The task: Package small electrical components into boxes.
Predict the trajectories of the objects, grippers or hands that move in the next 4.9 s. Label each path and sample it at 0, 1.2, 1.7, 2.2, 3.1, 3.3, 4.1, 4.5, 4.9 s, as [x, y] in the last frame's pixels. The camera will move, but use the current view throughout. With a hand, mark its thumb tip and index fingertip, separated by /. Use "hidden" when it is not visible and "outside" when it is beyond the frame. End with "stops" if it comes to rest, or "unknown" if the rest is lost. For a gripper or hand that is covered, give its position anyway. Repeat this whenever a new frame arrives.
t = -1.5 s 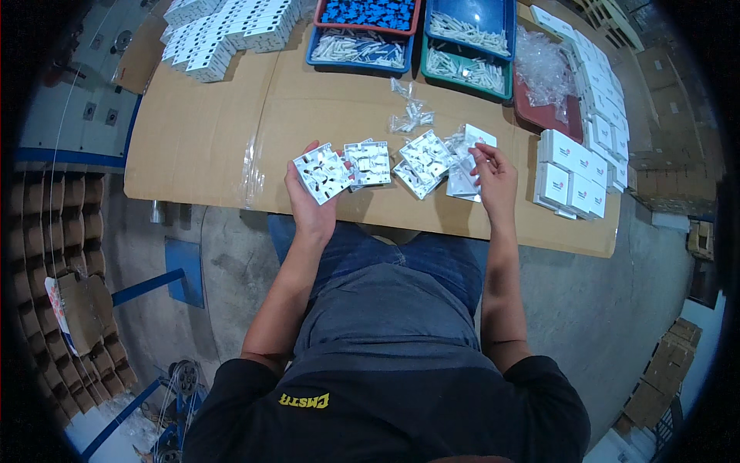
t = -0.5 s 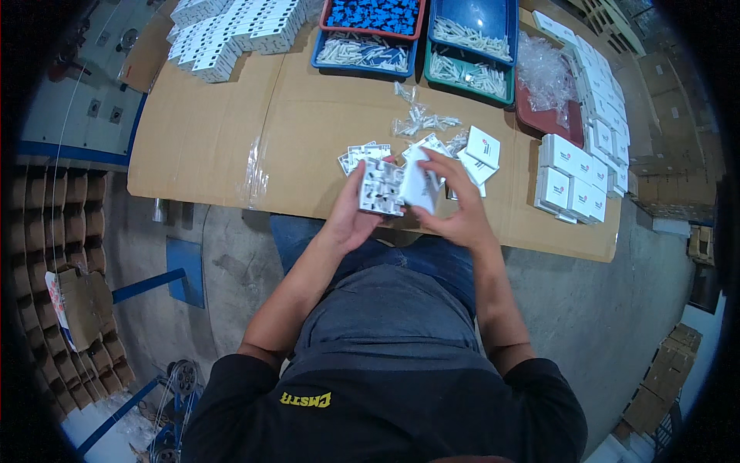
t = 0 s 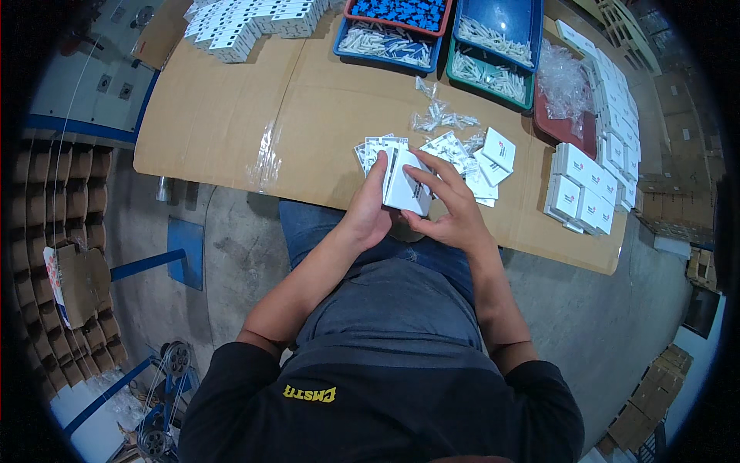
white plastic socket base: [388, 177] [419, 199] [416, 166] [427, 183] [426, 220] [441, 221] [567, 197] hidden hidden
white cover with logo: [409, 183] [428, 195] [419, 176] [429, 192] [445, 219] [461, 222] [576, 195] stops
white plastic socket base: [445, 152] [445, 152] [445, 152] [445, 152] [445, 152] [445, 152] [445, 152] [451, 159] [472, 170]
white cover with logo: [499, 148] [499, 148] [499, 148] [499, 148] [499, 148] [499, 148] [499, 148] [497, 149] [524, 172]
left hand: [378, 151]/[411, 155] [430, 208]/[433, 187] [410, 178]/[403, 142] [417, 196]/[421, 171] [431, 201]/[429, 173] [443, 198]/[441, 171] [414, 185]/[413, 163] [441, 187]/[440, 137] [459, 196]/[449, 132]
right hand: [410, 213]/[406, 169] [438, 157]/[438, 168] [433, 193]/[433, 168] [433, 206]/[435, 189] [435, 245]/[443, 191] [447, 247]/[459, 197] [546, 189]/[566, 186] [489, 165]/[499, 142] [547, 184]/[514, 145]

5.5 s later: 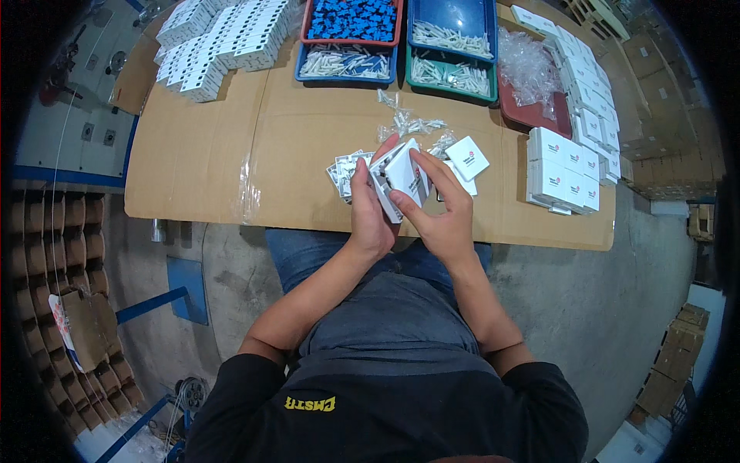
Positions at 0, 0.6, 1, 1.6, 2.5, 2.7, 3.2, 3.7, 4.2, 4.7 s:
white plastic socket base: [384, 179] [375, 166] [377, 173] [369, 167] [413, 202] [400, 175] [523, 161] [453, 198] [461, 194] [536, 169]
white cover with logo: [406, 177] [388, 175] [394, 183] [383, 180] [420, 204] [412, 179] [528, 160] [460, 198] [468, 198] [542, 168]
left hand: [358, 159]/[397, 136] [386, 177]/[388, 134] [377, 172]/[387, 138] [332, 158]/[378, 135] [429, 220]/[431, 166] [406, 192]/[400, 160] [420, 204]/[418, 177] [464, 193]/[462, 170] [463, 207]/[469, 181] [435, 183]/[433, 162]
right hand: [395, 196]/[415, 154] [386, 208]/[398, 158] [392, 198]/[411, 143] [373, 217]/[391, 152] [461, 151]/[428, 175] [432, 158]/[431, 152] [515, 178]/[534, 162] [460, 238]/[502, 162] [473, 214]/[482, 180] [528, 187]/[554, 166]

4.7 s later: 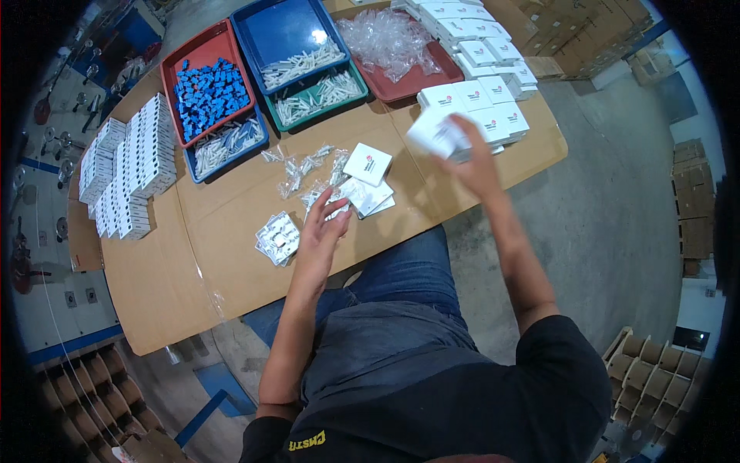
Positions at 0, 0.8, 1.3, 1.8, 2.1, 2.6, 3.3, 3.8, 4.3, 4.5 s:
white cover with logo: [438, 132] [472, 96] stops
white plastic socket base: [279, 236] [284, 235] [280, 231] [294, 231] [285, 243] [280, 229] [313, 238] [367, 186] [512, 117] hidden
white cover with logo: [368, 163] [368, 163] [369, 153] [300, 216] [265, 246] [259, 253] [275, 262] [354, 187] [509, 114] [498, 121]
left hand: [339, 213]/[333, 191] [288, 250]/[251, 225] [290, 251]/[248, 217] [251, 238]/[267, 198] [239, 238]/[266, 198] [253, 235]/[263, 200] [327, 248]/[300, 209] [320, 231]/[315, 211] [297, 247]/[268, 226] [298, 257]/[250, 231]
right hand: [439, 156]/[453, 120] [419, 138]/[416, 123] [372, 167]/[374, 141] [326, 208]/[313, 186] [299, 255]/[286, 219] [297, 263]/[280, 229] [313, 179]/[310, 206] [378, 213]/[376, 174] [507, 127]/[521, 116] [466, 134]/[475, 121]

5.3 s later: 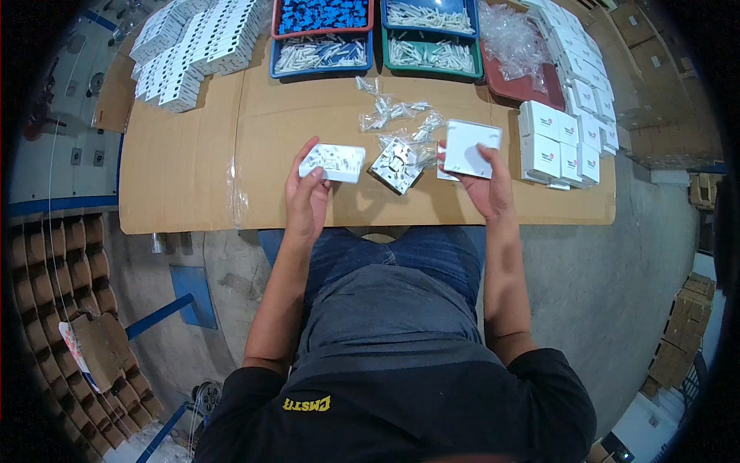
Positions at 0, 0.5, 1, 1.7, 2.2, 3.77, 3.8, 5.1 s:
white plastic socket base: [333, 163] [367, 167] [366, 158] [365, 164] [393, 180] [569, 133] [568, 132] hidden
white cover with logo: [472, 149] [405, 158] [371, 171] [371, 169] [398, 183] [576, 129] stops
left hand: [322, 166]/[315, 137] [326, 145]/[363, 126] [339, 153]/[367, 124] [352, 161]/[366, 125] [409, 199]/[403, 139] [389, 183]/[391, 165] [388, 183]/[391, 167] [384, 188]/[366, 156]
right hand: [480, 143]/[460, 131] [412, 153]/[406, 128] [361, 185]/[384, 143] [361, 196]/[374, 150] [425, 130]/[404, 153] [554, 134]/[574, 129] [557, 134]/[577, 130] [573, 166]/[584, 164]

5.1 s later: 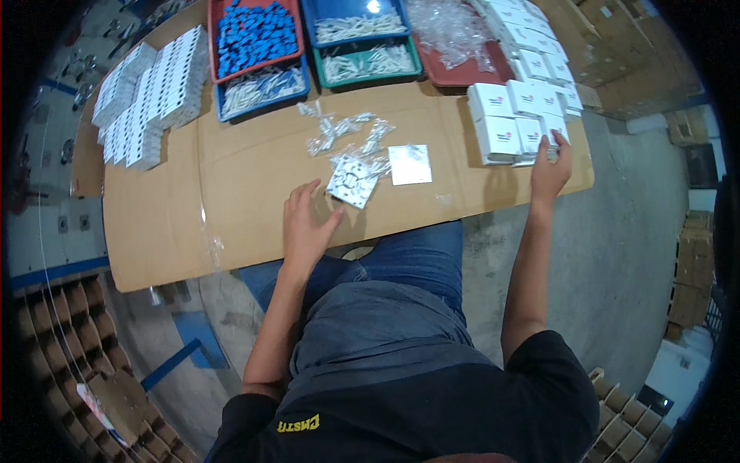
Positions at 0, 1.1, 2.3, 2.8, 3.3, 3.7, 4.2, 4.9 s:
white plastic socket base: [351, 183] [328, 179] [292, 198] [291, 195] [285, 205] [327, 214] [321, 182] [352, 208]
white cover with logo: [409, 164] [394, 156] [306, 198] [298, 198] [290, 207] [329, 217] [321, 187] [354, 208]
left hand: [339, 209]/[316, 182] [321, 195]/[305, 159] [272, 206]/[292, 154] [301, 209]/[292, 159] [310, 212]/[284, 165] [349, 226]/[328, 169] [325, 200]/[314, 179] [349, 194]/[346, 186]
right hand: [530, 137]/[542, 131] [427, 131]/[382, 121] [308, 220]/[315, 165] [311, 228]/[305, 170] [317, 238]/[298, 180] [354, 133]/[328, 178] [350, 148]/[352, 137] [365, 232]/[364, 187]

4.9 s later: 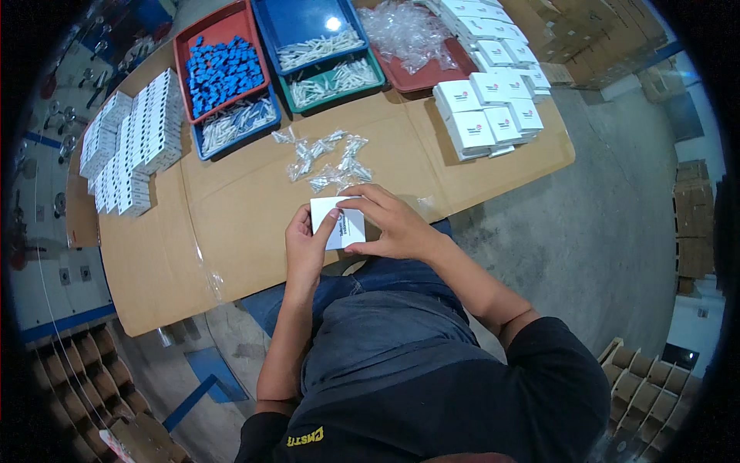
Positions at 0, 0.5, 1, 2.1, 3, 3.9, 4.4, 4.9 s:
white plastic socket base: [336, 223] [499, 125] hidden hidden hidden hidden hidden hidden
white cover with logo: [338, 222] [499, 122] stops
closed white socket box: hidden hidden hidden hidden [125, 98] [228, 214] [224, 197] [286, 236]
left hand: [333, 210]/[329, 203] [331, 219]/[328, 204] [313, 217]/[313, 208] [193, 243]/[182, 241] [197, 239]/[184, 237] [194, 243]/[183, 239] [192, 232]/[179, 229] [262, 221]/[295, 210]
right hand: [353, 244]/[344, 201] [488, 132]/[506, 123] [467, 130]/[474, 122] [144, 123]/[141, 105] [129, 101]/[122, 86] [256, 235]/[221, 219] [235, 211]/[213, 179] [285, 257]/[271, 218]

